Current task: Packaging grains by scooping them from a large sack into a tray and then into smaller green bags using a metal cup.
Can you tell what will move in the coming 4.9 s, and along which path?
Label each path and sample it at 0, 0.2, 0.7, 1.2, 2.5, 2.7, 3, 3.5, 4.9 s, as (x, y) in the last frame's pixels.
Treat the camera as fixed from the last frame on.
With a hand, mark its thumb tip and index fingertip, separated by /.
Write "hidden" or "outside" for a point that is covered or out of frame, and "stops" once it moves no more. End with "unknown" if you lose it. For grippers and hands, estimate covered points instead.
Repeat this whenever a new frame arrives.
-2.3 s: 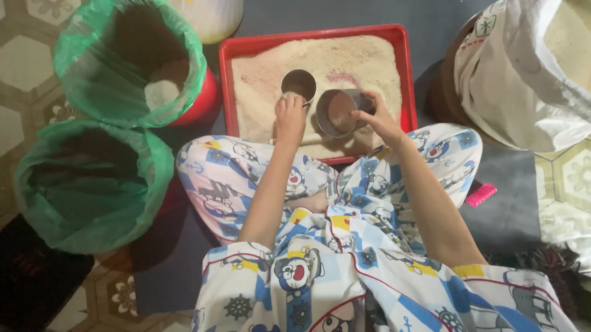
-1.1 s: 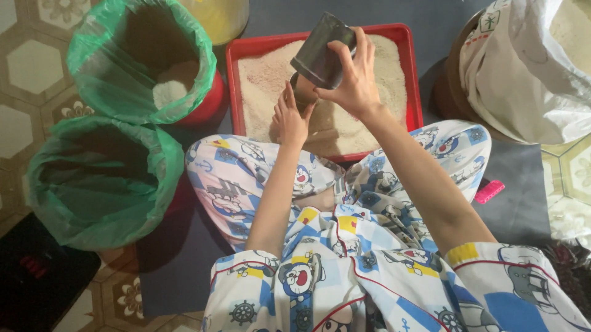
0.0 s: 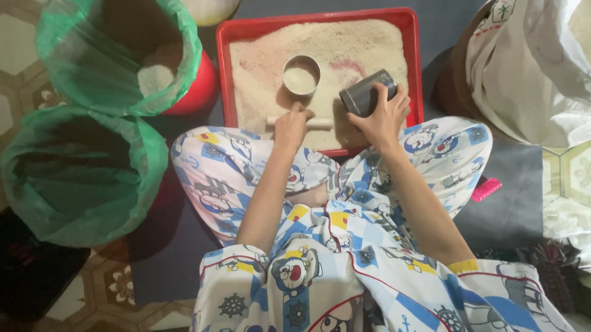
dark metal cup: (368, 94) (368, 93) (371, 94) (365, 97) (320, 56) (318, 56) (320, 63) (378, 87) (368, 78)
white leveling stick: (300, 123) (281, 106) (264, 93) (268, 85) (264, 89) (265, 85) (267, 81) (272, 65) (300, 66)
left hand: (306, 130)/(312, 117) (290, 108)/(292, 103) (281, 138)/(273, 118) (307, 125)/(285, 111) (277, 93)/(266, 97) (275, 94)/(264, 95) (273, 94)/(266, 92) (276, 88)/(265, 77) (289, 81)/(292, 64)
right hand: (342, 115)/(374, 86) (343, 110)/(377, 84) (344, 111)/(377, 84) (338, 115)/(369, 86) (313, 94)/(327, 54) (313, 97)/(319, 59) (317, 107)/(314, 76) (363, 105)/(391, 70) (354, 97)/(377, 62)

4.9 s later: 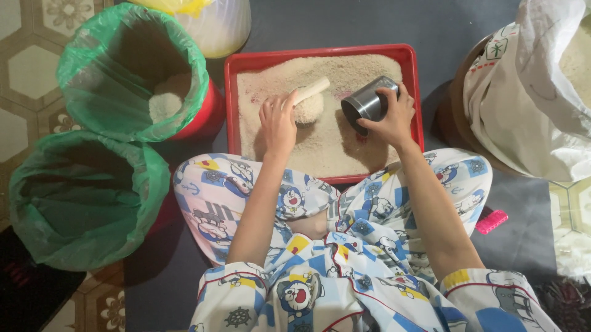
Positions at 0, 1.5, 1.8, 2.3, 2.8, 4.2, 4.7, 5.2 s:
shiny metal cup: (307, 109) (307, 109) (307, 109) (302, 105) (304, 111) (105, 48) (70, 59) (68, 61)
dark metal cup: (369, 104) (372, 104) (370, 104) (369, 102) (370, 105) (354, 109) stops
white leveling stick: (305, 93) (318, 111) (316, 121) (309, 154) stops
left hand: (294, 107)/(298, 91) (307, 112)/(307, 106) (308, 112)/(302, 116) (315, 124)/(284, 85) (320, 128)/(291, 92) (197, 37)/(152, 22) (170, 45)/(155, 39) (165, 43)/(143, 36)
right hand: (356, 122)/(377, 90) (356, 123)/(377, 91) (357, 122)/(378, 90) (356, 121)/(377, 89) (391, 99)/(394, 93) (395, 248)/(398, 241) (405, 245)/(405, 237) (396, 248)/(396, 238)

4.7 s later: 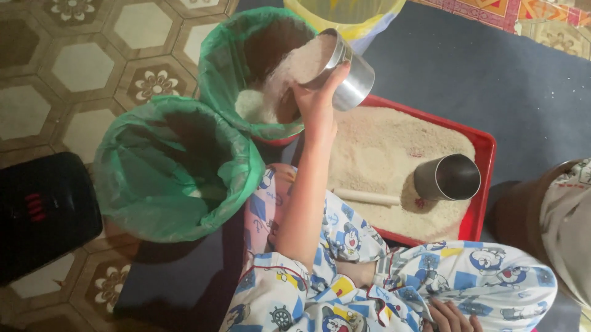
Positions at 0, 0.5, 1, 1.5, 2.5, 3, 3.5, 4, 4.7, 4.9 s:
left hand: (343, 72)/(317, 58) (340, 69)/(310, 53) (336, 72)/(306, 57) (338, 70)/(319, 54) (333, 71)/(312, 66) (332, 71)/(307, 63) (327, 69)/(310, 61) (323, 68)/(326, 63) (318, 67)/(310, 54) (318, 66)/(312, 53)

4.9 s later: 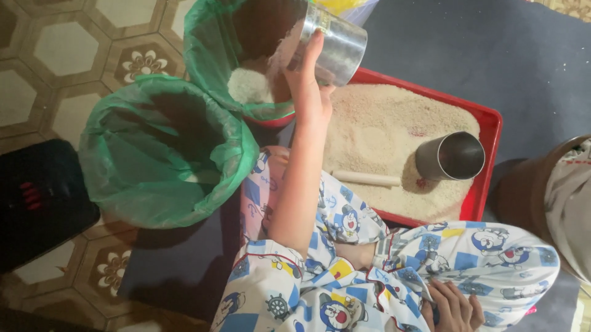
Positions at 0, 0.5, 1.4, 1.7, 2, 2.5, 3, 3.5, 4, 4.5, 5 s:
shiny metal cup: (331, 46) (329, 48) (329, 45) (326, 45) (323, 44) (320, 43) (321, 43) (321, 44) (324, 42) (319, 43) (318, 42)
left hand: (318, 42)/(311, 30) (313, 43)/(301, 27) (307, 41)/(302, 28) (302, 45)/(288, 38) (286, 43)/(292, 33) (289, 44)/(297, 31) (290, 41)/(291, 30) (292, 44)/(294, 30) (294, 43)/(300, 29) (292, 45)/(296, 31) (290, 45)/(296, 33)

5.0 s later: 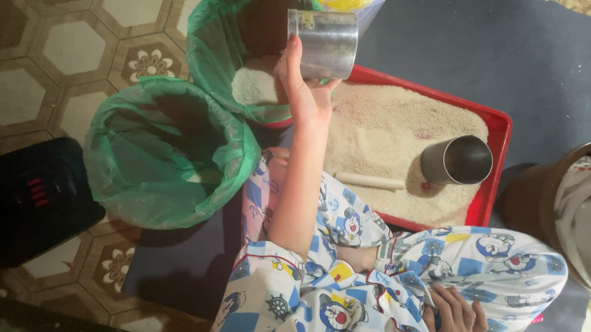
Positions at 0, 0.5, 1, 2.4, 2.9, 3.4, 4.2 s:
left hand: (294, 46)/(300, 35) (296, 49)/(299, 34) (294, 50)/(295, 35) (293, 56)/(298, 38) (292, 55)/(300, 40) (296, 54)/(303, 37) (288, 56)/(299, 37)

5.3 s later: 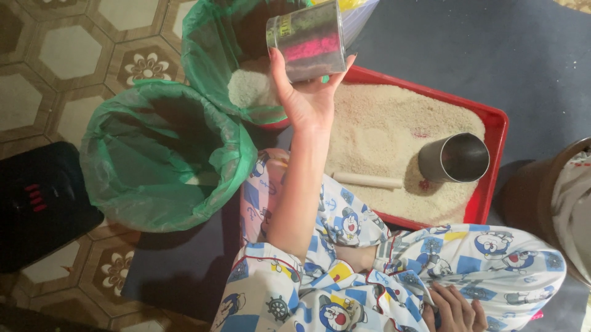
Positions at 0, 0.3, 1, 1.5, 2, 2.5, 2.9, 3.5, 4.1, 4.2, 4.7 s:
shiny metal cup: (307, 41) (305, 42) (271, 40) (272, 39) (280, 40) (387, 103) (350, 111) (345, 115) (365, 132) (370, 135) (358, 124)
dark metal cup: (454, 159) (454, 159) (454, 159) (454, 159) (454, 159) (454, 159) (441, 148) (416, 138) (418, 133) (423, 136) (421, 143)
left hand: (276, 60)/(290, 39) (276, 58)/(289, 40) (238, 59)/(258, 42) (229, 64)/(247, 45) (237, 60)/(255, 43) (373, 88)/(357, 87) (341, 99)/(323, 105) (360, 129)/(345, 129) (374, 151)/(367, 149) (380, 156)/(371, 153) (368, 134)/(360, 136)
right hand: (426, 302)/(430, 295) (427, 302)/(430, 296) (427, 302)/(430, 295) (426, 302)/(430, 293) (418, 300)/(422, 289) (449, 177)/(455, 172) (445, 145)/(459, 148) (394, 149)/(425, 126) (393, 134)/(422, 129) (398, 135)/(428, 130) (381, 154)/(408, 118)

